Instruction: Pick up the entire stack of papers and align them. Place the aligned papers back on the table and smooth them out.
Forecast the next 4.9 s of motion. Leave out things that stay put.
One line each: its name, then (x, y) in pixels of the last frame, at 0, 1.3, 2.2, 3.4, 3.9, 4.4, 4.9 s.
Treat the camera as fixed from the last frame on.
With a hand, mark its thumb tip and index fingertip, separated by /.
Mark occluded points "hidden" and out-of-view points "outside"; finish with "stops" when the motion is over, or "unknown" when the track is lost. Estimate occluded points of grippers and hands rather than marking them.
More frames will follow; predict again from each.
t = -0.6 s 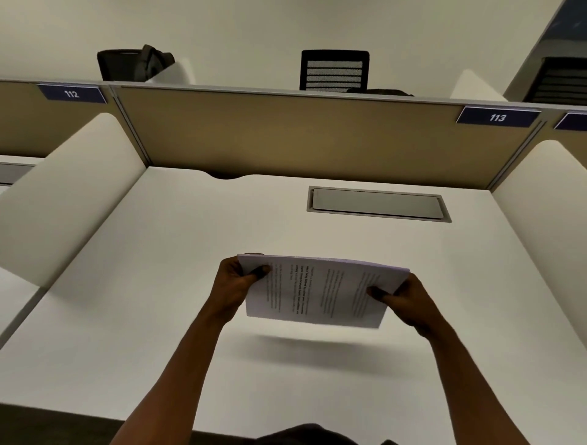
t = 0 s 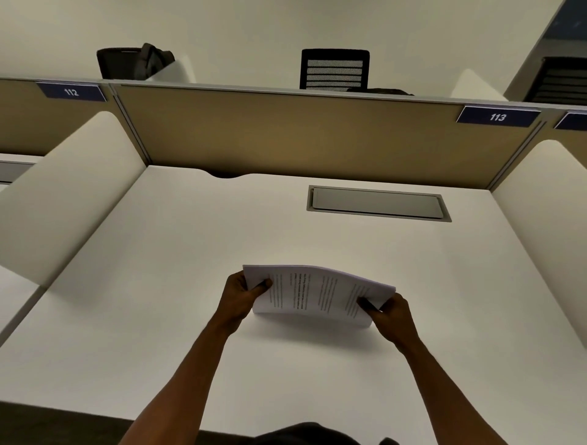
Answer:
stack of printed white papers: (316, 294) (334, 277) (309, 286) (276, 210) stops
left hand: (270, 281)/(271, 273) (296, 245)/(305, 238) (262, 258)/(260, 254) (263, 188)/(252, 179) (274, 200)/(260, 187) (274, 199)/(265, 186) (274, 201)/(266, 187)
right hand: (361, 301)/(364, 296) (363, 253)/(354, 249) (347, 253)/(344, 249) (299, 194)/(307, 192) (285, 201)/(299, 191) stops

